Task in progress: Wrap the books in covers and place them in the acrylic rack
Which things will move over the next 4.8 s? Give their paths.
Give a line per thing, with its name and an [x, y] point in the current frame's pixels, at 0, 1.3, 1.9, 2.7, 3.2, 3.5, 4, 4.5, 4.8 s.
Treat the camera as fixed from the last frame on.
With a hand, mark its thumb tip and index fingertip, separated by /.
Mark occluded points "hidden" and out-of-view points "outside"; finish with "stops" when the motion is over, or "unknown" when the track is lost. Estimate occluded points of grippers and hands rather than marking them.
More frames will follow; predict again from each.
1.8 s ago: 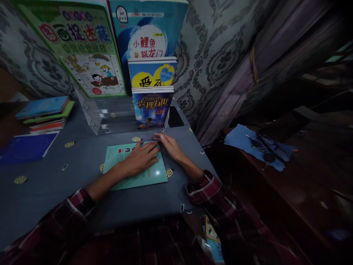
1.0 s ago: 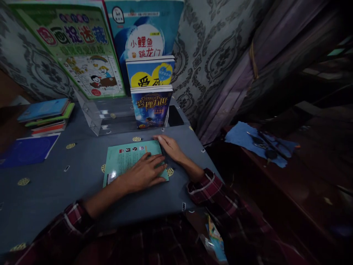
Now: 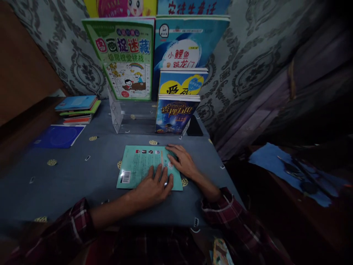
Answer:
teal and white Journey to the West book: [149, 167] [154, 152] [141, 144] [144, 169] [145, 166] stops
left hand: [169, 190]/[172, 175] [150, 151]/[154, 151] [121, 115]/[126, 122] [126, 146]/[130, 145] [128, 150]/[134, 144] [129, 149]/[134, 142] [129, 149]/[133, 143] [140, 150]/[147, 146] [156, 149]/[163, 146]
right hand: [167, 155]/[163, 148] [175, 148]/[167, 149] [162, 147]/[157, 144] [159, 157]/[162, 154] [135, 157]/[129, 150] [131, 158]/[126, 147] [157, 150]/[152, 145] [166, 143]/[161, 139] [167, 142]/[162, 137]

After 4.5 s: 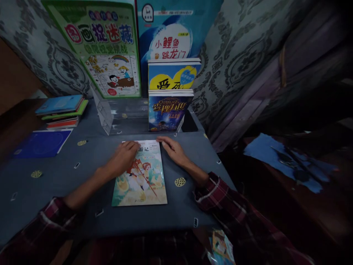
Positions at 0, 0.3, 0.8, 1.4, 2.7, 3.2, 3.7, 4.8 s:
left hand: [134, 152]/[141, 147] [150, 149]/[158, 146] [149, 153]/[161, 147] [153, 168]/[163, 165] [149, 198]/[164, 193] [123, 210]/[137, 197] [116, 212]/[128, 197] [110, 193]/[116, 187]
right hand: [161, 142]/[155, 138] [161, 141]/[156, 136] [162, 141]/[155, 138] [160, 145]/[154, 141] [156, 154]/[152, 145] [157, 200]/[150, 181] [131, 228]/[124, 202] [145, 224]/[140, 191]

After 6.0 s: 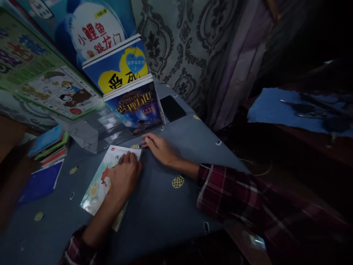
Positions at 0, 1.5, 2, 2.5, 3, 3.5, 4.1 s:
left hand: [137, 160]/[134, 159] [133, 161]/[131, 157] [110, 170]/[108, 170] [99, 168]/[99, 171] [99, 172]/[99, 167] [116, 209]/[117, 196] [113, 211]/[117, 199]
right hand: [145, 138]/[139, 139] [139, 149]/[133, 149] [133, 159]/[129, 157] [120, 161]/[116, 156] [121, 162]/[115, 157] [117, 172]/[112, 172] [111, 208]/[109, 211]

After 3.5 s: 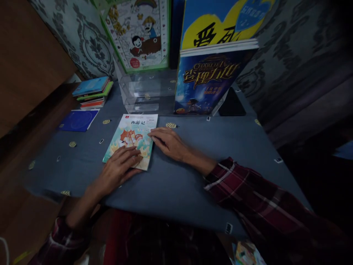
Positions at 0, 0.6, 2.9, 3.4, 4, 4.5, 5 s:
teal and white Journey to the West book: [133, 140] [133, 140] [133, 140] [132, 142] [131, 143] [133, 149] [136, 145]
right hand: [151, 138]/[145, 136] [142, 165]/[137, 167] [139, 171]/[141, 140] [141, 157]/[145, 131] [145, 143]/[142, 127] [147, 151]/[143, 138] [153, 140]/[147, 128]

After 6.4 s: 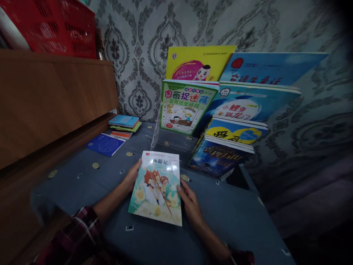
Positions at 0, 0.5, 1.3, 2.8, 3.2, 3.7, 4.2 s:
teal and white Journey to the West book: [158, 188] [156, 185] [163, 168] [168, 165] [168, 166] [171, 160] [184, 121]
right hand: [177, 184]/[172, 175] [175, 186]/[169, 174] [180, 173]/[175, 160] [188, 173]/[183, 170] [186, 169]/[179, 166] [191, 161]/[184, 164] [208, 130]/[199, 131]

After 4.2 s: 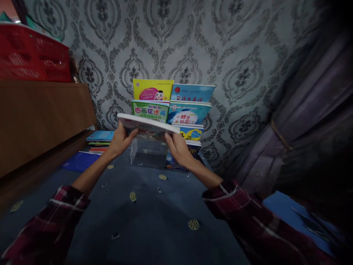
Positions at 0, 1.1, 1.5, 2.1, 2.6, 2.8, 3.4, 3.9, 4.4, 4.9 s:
teal and white Journey to the West book: [149, 129] [151, 118] [151, 116] [150, 119] stops
left hand: [137, 129]/[131, 121] [141, 116]/[135, 107] [140, 111]/[137, 110] [136, 118]/[135, 117] [135, 122]/[136, 121] [135, 123]/[136, 123] [135, 124]/[137, 128] [136, 125]/[138, 126] [137, 120]/[140, 114] [137, 119]/[140, 114]
right hand: [165, 133]/[162, 135] [164, 117]/[164, 121] [164, 113]/[163, 114] [167, 113]/[164, 97] [167, 115]/[165, 99] [168, 116]/[166, 100] [170, 118]/[166, 106] [169, 121]/[165, 110] [165, 126]/[162, 117] [164, 126]/[160, 117]

